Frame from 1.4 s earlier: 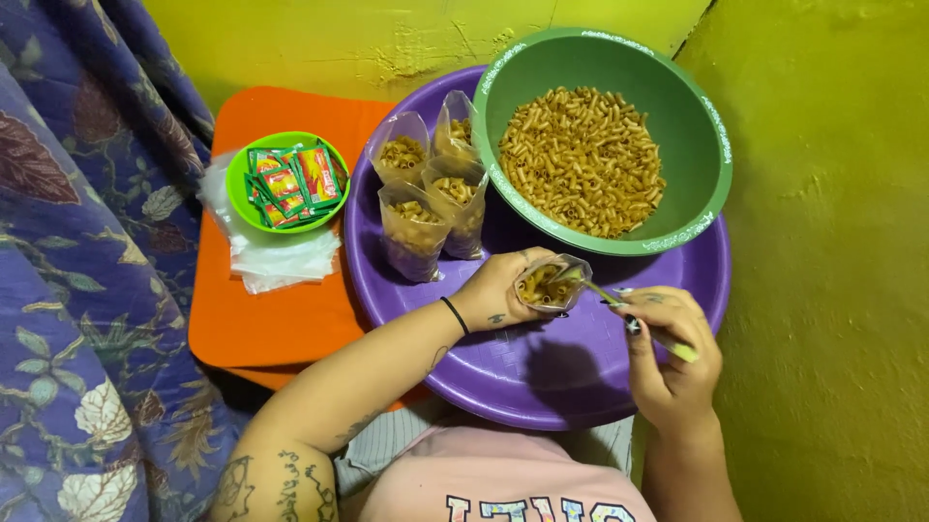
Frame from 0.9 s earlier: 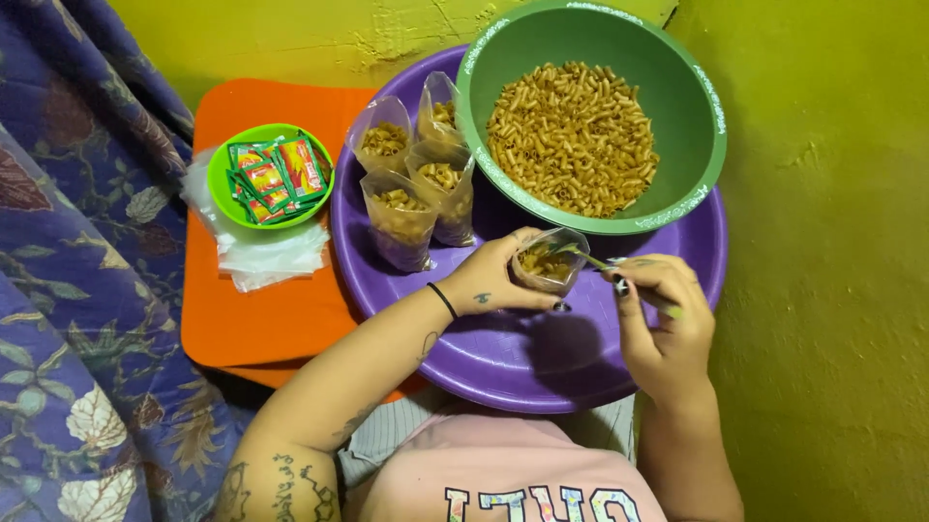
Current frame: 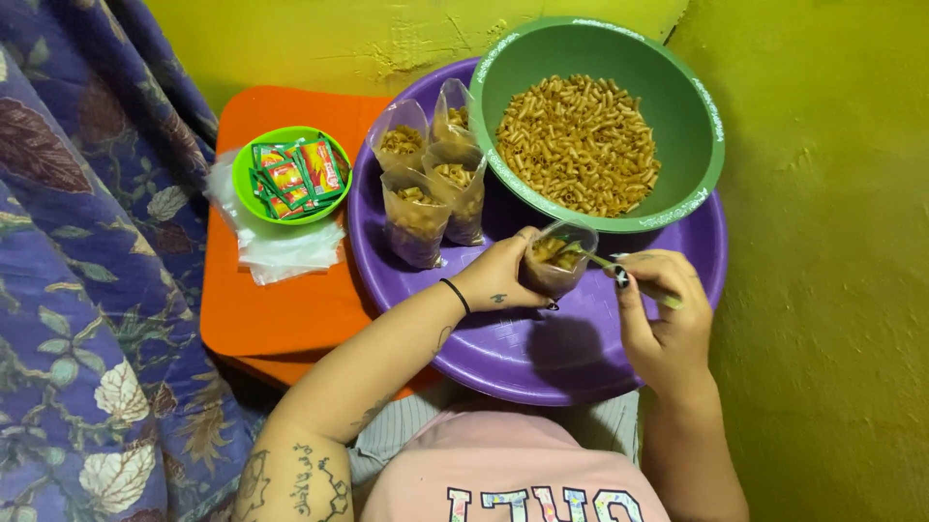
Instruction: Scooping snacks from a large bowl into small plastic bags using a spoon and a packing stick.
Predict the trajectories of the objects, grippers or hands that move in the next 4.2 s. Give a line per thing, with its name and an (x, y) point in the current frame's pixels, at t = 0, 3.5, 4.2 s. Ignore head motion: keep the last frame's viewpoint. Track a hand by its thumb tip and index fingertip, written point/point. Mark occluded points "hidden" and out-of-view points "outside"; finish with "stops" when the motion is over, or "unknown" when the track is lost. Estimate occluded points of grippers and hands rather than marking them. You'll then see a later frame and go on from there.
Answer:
metal spoon: (610, 267) (677, 92) (710, 133)
clear plastic bag of snacks: (556, 260) (583, 221) (583, 221)
left hand: (552, 306)/(551, 246) (563, 231)/(547, 210) (571, 242)/(547, 178)
right hand: (625, 271)/(623, 278) (687, 91)/(681, 89) (754, 111)/(753, 117)

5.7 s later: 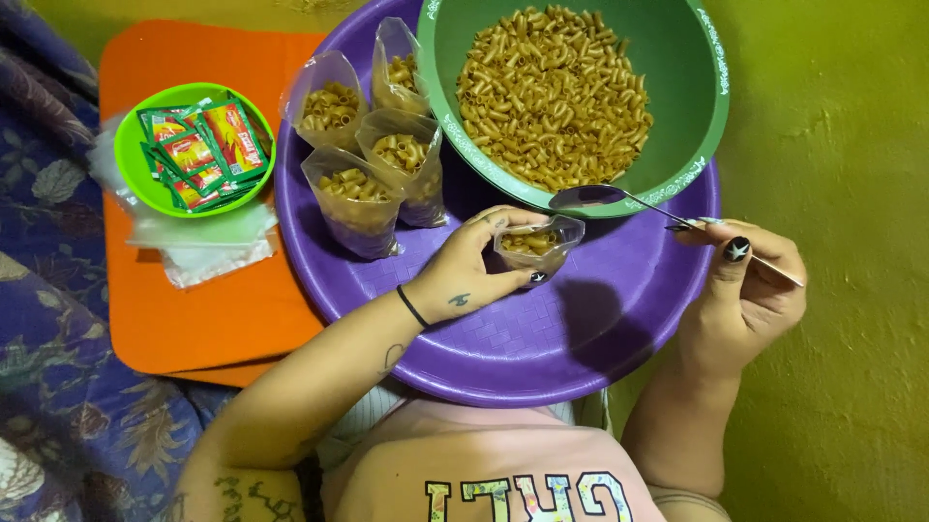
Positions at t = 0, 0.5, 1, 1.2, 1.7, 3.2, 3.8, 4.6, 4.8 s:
metal spoon: (679, 220) (680, 220) (670, 226) (644, 230) (702, 221) (626, 299) (620, 290) (679, 254) (640, 245)
left hand: (532, 274)/(544, 222) (517, 258)/(528, 239) (501, 259)/(524, 235) (491, 265)/(519, 242) (542, 175)/(548, 137) (523, 225)/(513, 199) (505, 221)/(509, 212) (531, 297)/(496, 209) (543, 296)/(538, 231)
right hand: (735, 240)/(717, 231) (739, 242)/(721, 234) (723, 244)/(705, 236) (696, 246)/(675, 241) (764, 252)/(744, 242) (637, 318)/(630, 308) (629, 302)/(626, 294) (692, 262)/(692, 259) (669, 245)/(669, 244)

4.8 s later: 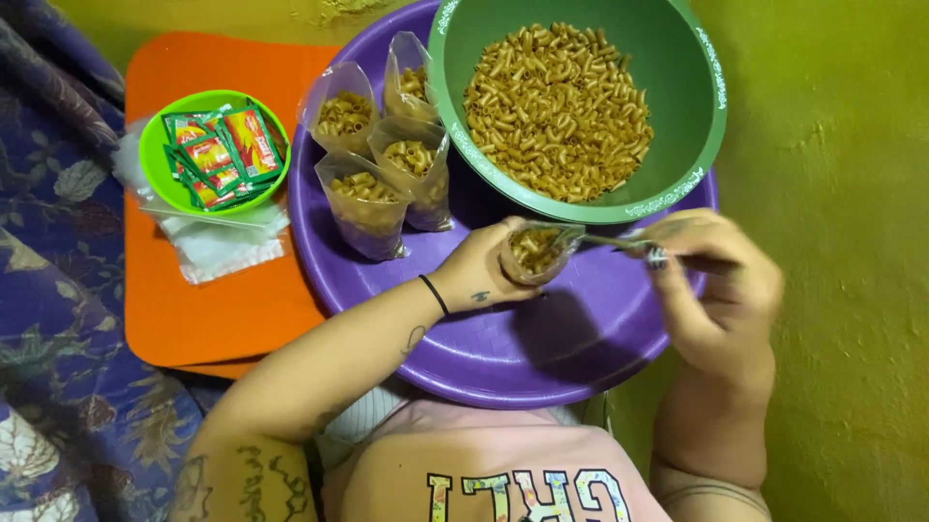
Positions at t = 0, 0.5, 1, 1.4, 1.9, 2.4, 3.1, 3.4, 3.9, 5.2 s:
metal spoon: (639, 246) (624, 259) (640, 142) (618, 164) (660, 179) (594, 261) (592, 253) (593, 257) (603, 267) (628, 173)
left hand: (545, 298)/(541, 235) (538, 288)/(532, 228) (548, 296)/(537, 225) (546, 302)/(526, 228) (542, 300)/(526, 219) (543, 292)/(535, 232) (539, 293)/(522, 244) (533, 292)/(520, 236) (509, 209)/(528, 216) (554, 294)/(526, 220)
right hand: (666, 247)/(666, 246) (628, 264)/(627, 265) (673, 133)/(662, 138) (660, 138)/(650, 145) (722, 158)/(719, 165) (614, 267)/(611, 276) (612, 262)/(607, 271) (612, 261)/(607, 270) (619, 277)/(611, 270) (670, 145)/(657, 159)

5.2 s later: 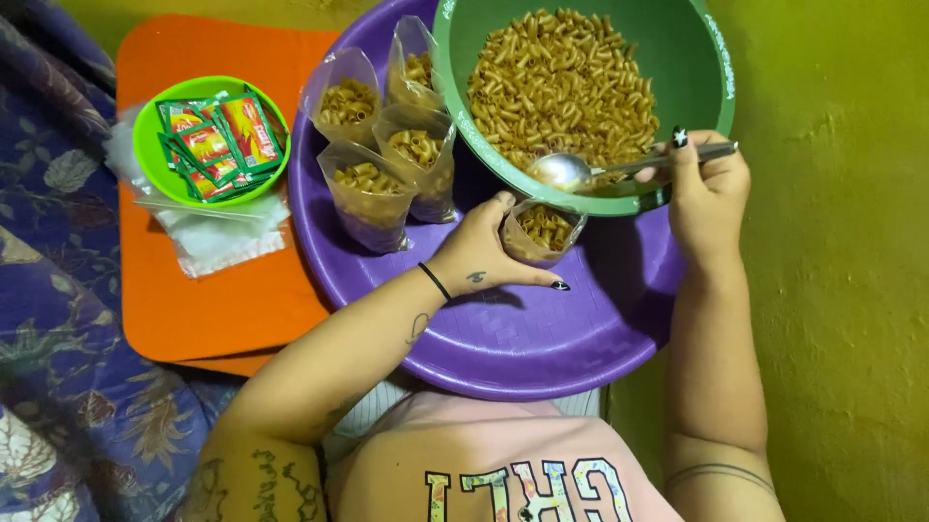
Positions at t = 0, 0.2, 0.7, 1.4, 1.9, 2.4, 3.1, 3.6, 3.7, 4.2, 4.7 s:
metal spoon: (636, 165) (654, 161) (671, 227) (612, 272) (612, 267) (614, 264) (628, 272) (663, 255) (701, 195) (632, 162) (620, 171)
left hand: (561, 288)/(533, 214) (559, 288)/(540, 212) (552, 277)/(547, 215) (553, 284)/(551, 224) (547, 285)/(537, 216) (553, 293)/(545, 226) (558, 282)/(550, 219) (558, 279)/(546, 222) (563, 283)/(544, 219) (546, 288)/(505, 200) (523, 266)/(527, 226)
right hand: (679, 138)/(665, 152) (707, 133)/(705, 145) (702, 252)/(690, 240) (635, 277)/(625, 278) (623, 268)/(619, 275) (636, 265)/(632, 275) (644, 276)/(633, 279) (686, 261)/(679, 265) (737, 215)/(733, 220) (640, 187)/(634, 171) (574, 236)/(565, 208)

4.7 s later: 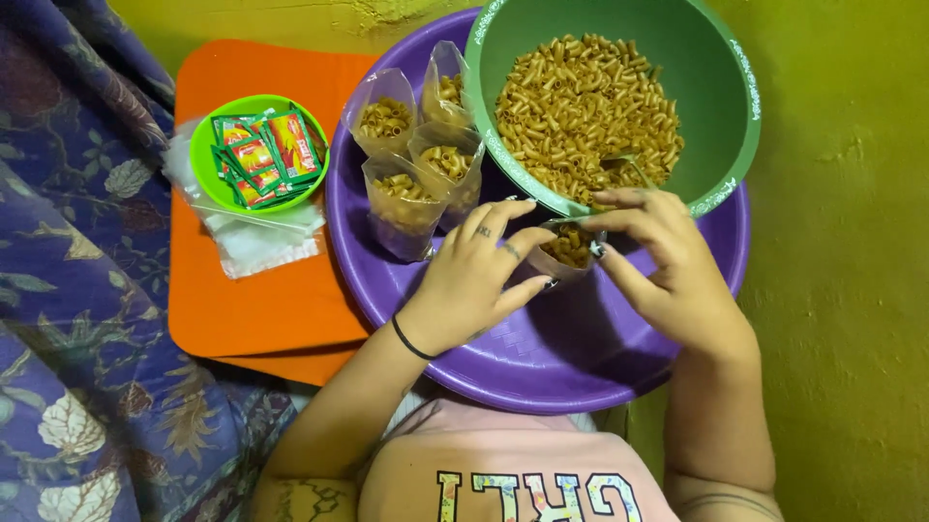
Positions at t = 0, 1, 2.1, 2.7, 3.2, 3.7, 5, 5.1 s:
clear plastic bag of snacks: (563, 251) (534, 281) (507, 263) (483, 258) (488, 252) (480, 227) stops
left hand: (543, 278)/(549, 239) (521, 300)/(517, 269) (497, 295)/(484, 271) (471, 269)/(460, 251) (477, 258)/(468, 249) (462, 224)/(455, 210) (474, 214)/(458, 191) (472, 216)/(459, 191)
right hand: (594, 249)/(586, 222) (553, 282)/(557, 250) (528, 239)/(529, 218) (504, 221)/(498, 197) (519, 214)/(510, 208) (510, 190)/(509, 178) (519, 205)/(526, 174) (519, 220)/(520, 181)

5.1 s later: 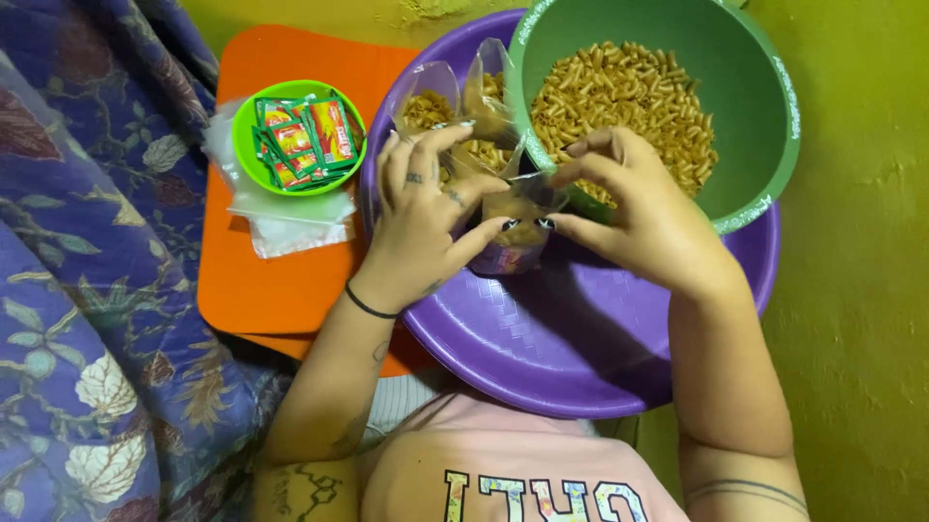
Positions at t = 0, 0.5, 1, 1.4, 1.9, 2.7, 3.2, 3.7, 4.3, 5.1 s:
empty clear plastic bag: hidden hidden hidden (293, 232) (433, 277) (598, 291) (603, 284) (584, 327) (630, 296) (601, 329)
left hand: (508, 215)/(497, 190) (434, 224)/(434, 214) (331, 264)/(308, 241) (314, 247)/(312, 250) (408, 309)/(387, 299) (603, 357)/(567, 313) (580, 318)/(564, 315) (594, 327)/(576, 313) (581, 317)/(571, 294) (581, 339)/(575, 312)
right hand: (555, 223)/(559, 184) (566, 256)/(562, 221) (536, 349)/(529, 333) (544, 340)/(540, 341) (544, 341)/(556, 262) (597, 318)/(621, 342) (645, 305)/(645, 308) (588, 343)/(604, 329) (681, 287)/(710, 279) (630, 359)/(625, 345)

